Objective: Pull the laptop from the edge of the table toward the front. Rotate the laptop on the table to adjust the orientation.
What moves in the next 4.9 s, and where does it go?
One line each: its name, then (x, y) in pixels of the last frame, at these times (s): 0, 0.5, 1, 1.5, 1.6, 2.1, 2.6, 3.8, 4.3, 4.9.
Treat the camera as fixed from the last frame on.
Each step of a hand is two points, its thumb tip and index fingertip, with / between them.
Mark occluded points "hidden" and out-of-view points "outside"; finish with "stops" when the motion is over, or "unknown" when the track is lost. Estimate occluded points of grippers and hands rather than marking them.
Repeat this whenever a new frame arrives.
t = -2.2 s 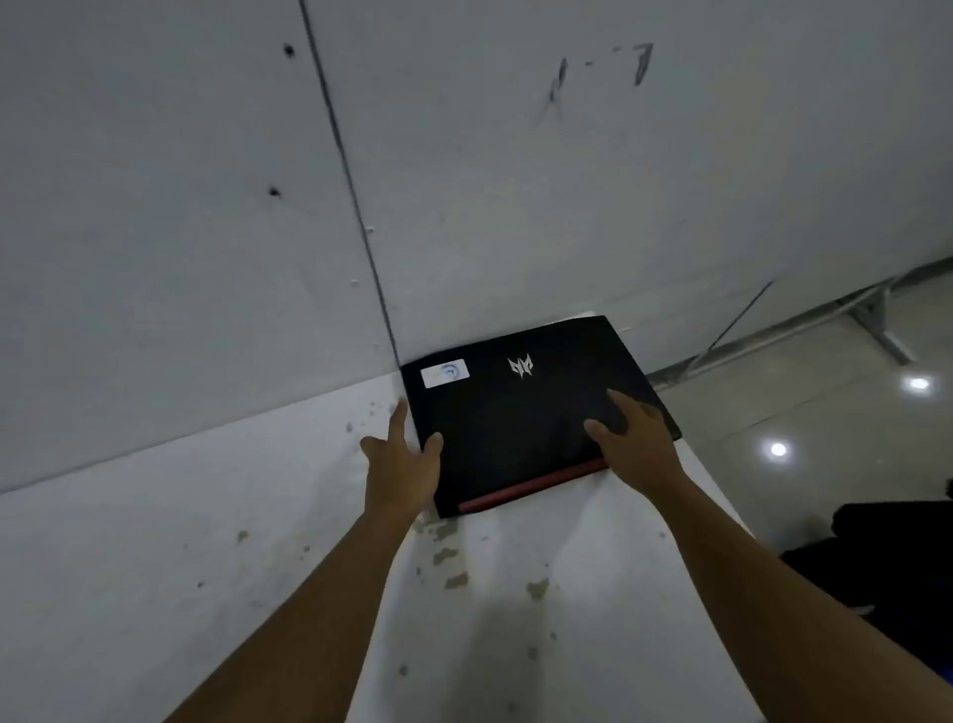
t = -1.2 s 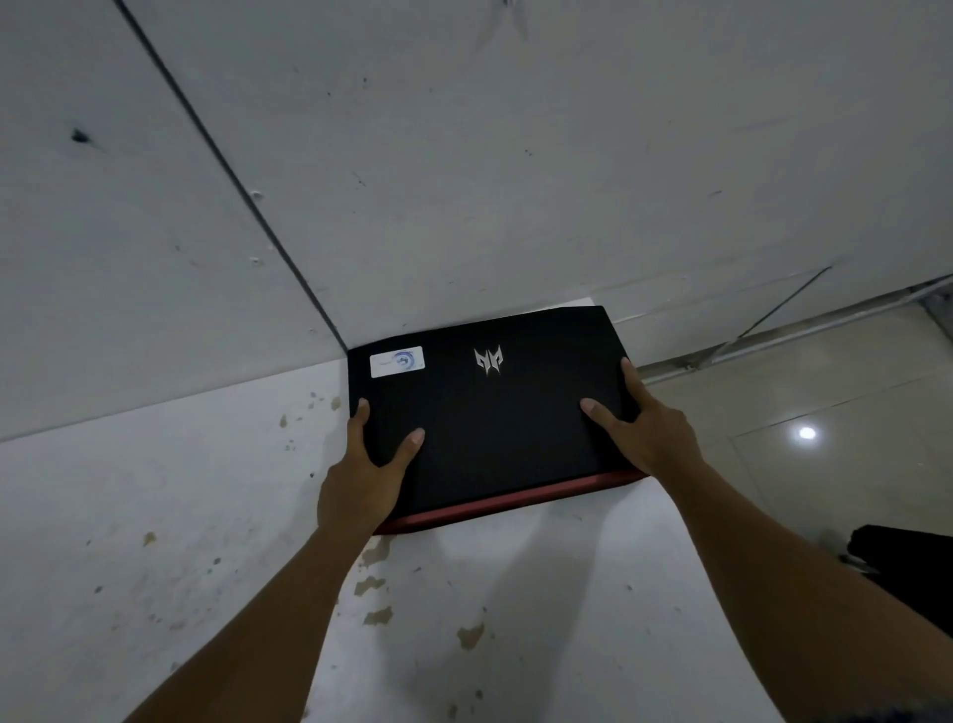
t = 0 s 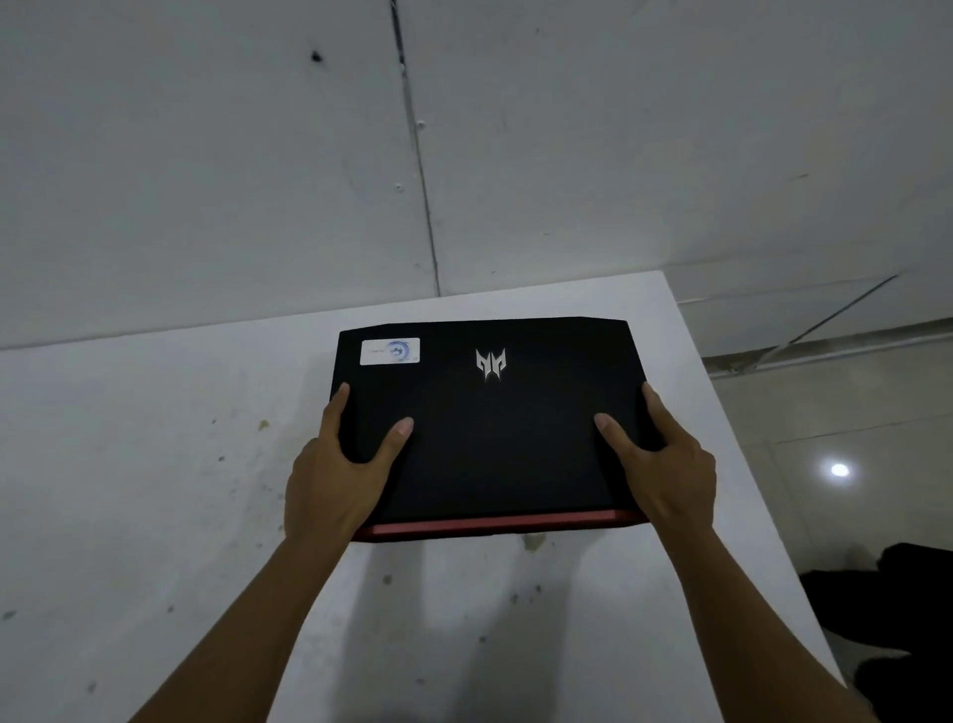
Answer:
black laptop with red trim: (493, 425) (352, 516) (269, 598) (256, 663) (254, 687) outside (269, 721) (278, 715) outside outside
left hand: (404, 422)/(339, 386) (227, 523)/(183, 466) (145, 625)/(89, 556) (141, 693)/(69, 627) (135, 717)/(61, 651) outside/(62, 699) outside/(95, 676) outside/(111, 659) outside outside
right hand: (607, 416)/(651, 386) (487, 506)/(553, 460) (401, 582)/(470, 519) (379, 646)/(444, 573) (378, 673)/(443, 595) outside/(445, 656) (402, 708)/(451, 640) (390, 706)/(450, 661) outside/(423, 703) outside/(411, 718)

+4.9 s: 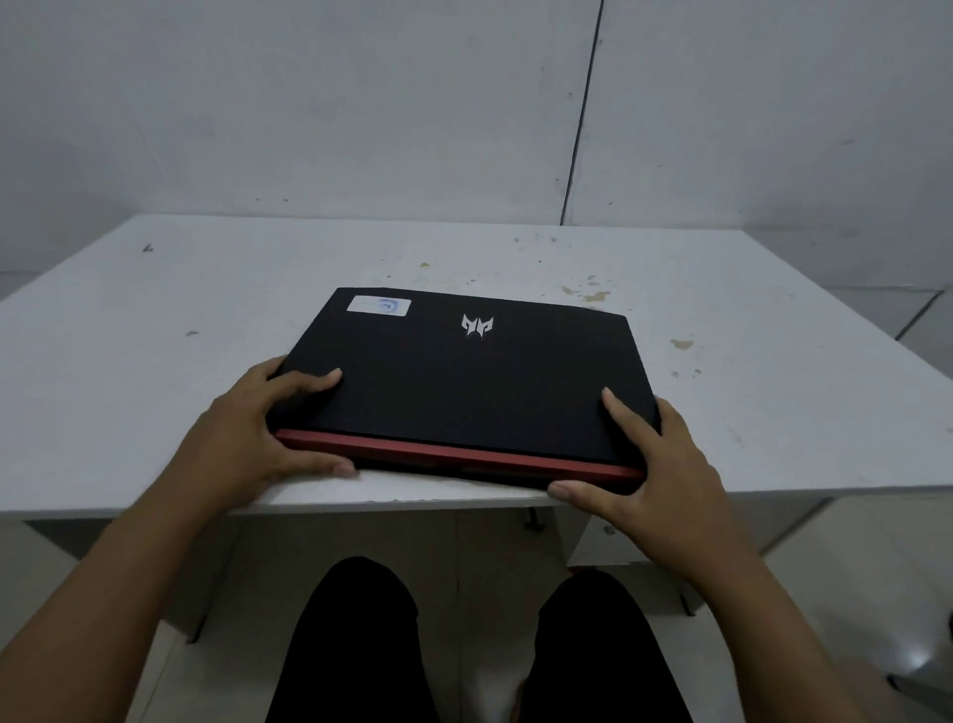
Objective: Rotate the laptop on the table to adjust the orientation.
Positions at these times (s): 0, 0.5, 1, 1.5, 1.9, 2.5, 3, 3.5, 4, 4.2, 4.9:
black laptop with red trim: (468, 379) (467, 374) (469, 368) (471, 361) (461, 357) (486, 351) (489, 345) (489, 350) (488, 351) (485, 351) (470, 355)
left hand: (350, 478)/(344, 374) (459, 452)/(409, 364) (443, 438)/(412, 349) (452, 426)/(429, 345) (616, 508)/(565, 401) (514, 512)/(529, 405) (589, 450)/(524, 376) (500, 479)/(482, 389) (572, 475)/(507, 378) (562, 479)/(507, 395) (527, 471)/(495, 373)
right hand: (559, 487)/(610, 384) (552, 364)/(582, 327) (554, 331)/(589, 307) (563, 337)/(604, 324) (565, 339)/(601, 325) (589, 367)/(632, 348) (598, 349)/(612, 328) (593, 380)/(615, 352) (585, 361)/(589, 342) (600, 368)/(594, 347) (562, 383)/(563, 365)

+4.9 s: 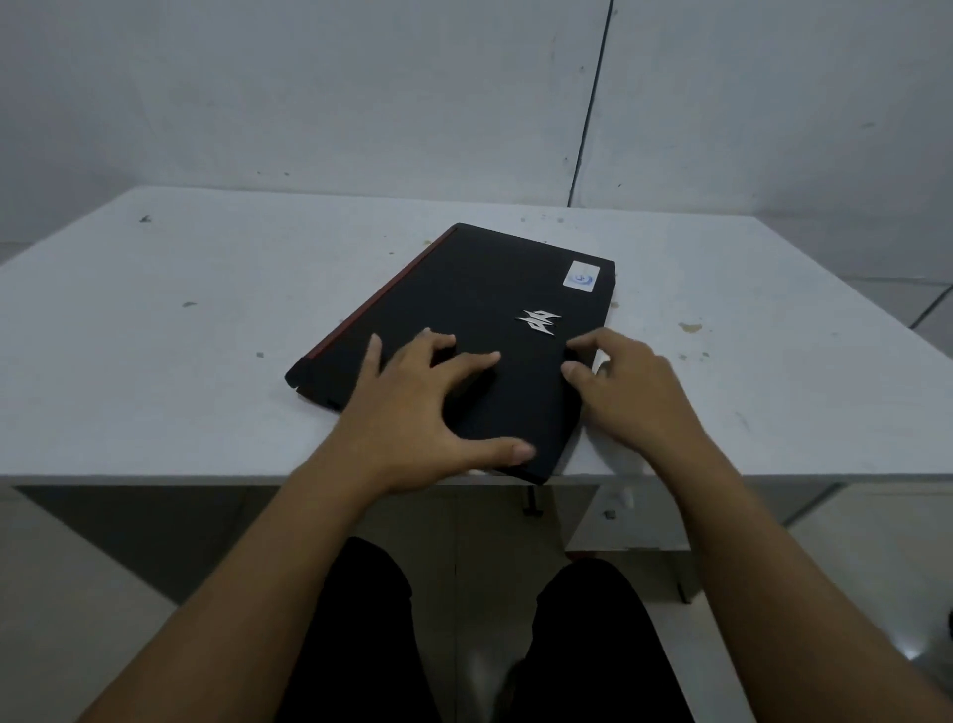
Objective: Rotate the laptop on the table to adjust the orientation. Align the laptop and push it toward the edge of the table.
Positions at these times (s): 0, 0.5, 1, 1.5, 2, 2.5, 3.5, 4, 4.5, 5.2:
black laptop with red trim: (474, 329) (471, 326) (450, 326) (451, 322) (456, 328) (455, 329) (466, 347) (468, 357) (472, 365) (475, 372)
left hand: (529, 445)/(498, 348) (576, 444)/(526, 342) (503, 448)/(471, 342) (528, 420)/(435, 330) (454, 437)/(422, 326) (508, 410)/(403, 328) (421, 446)/(328, 331) (377, 465)/(331, 342) (373, 487)/(322, 353) (369, 487)/(323, 363)
right hand: (567, 361)/(569, 343) (566, 337)/(594, 312) (533, 336)/(571, 307) (551, 275)/(567, 263) (583, 309)/(609, 295) (561, 288)/(585, 275) (576, 338)/(617, 311) (606, 376)/(633, 350) (570, 441)/(626, 369) (575, 482)/(626, 386)

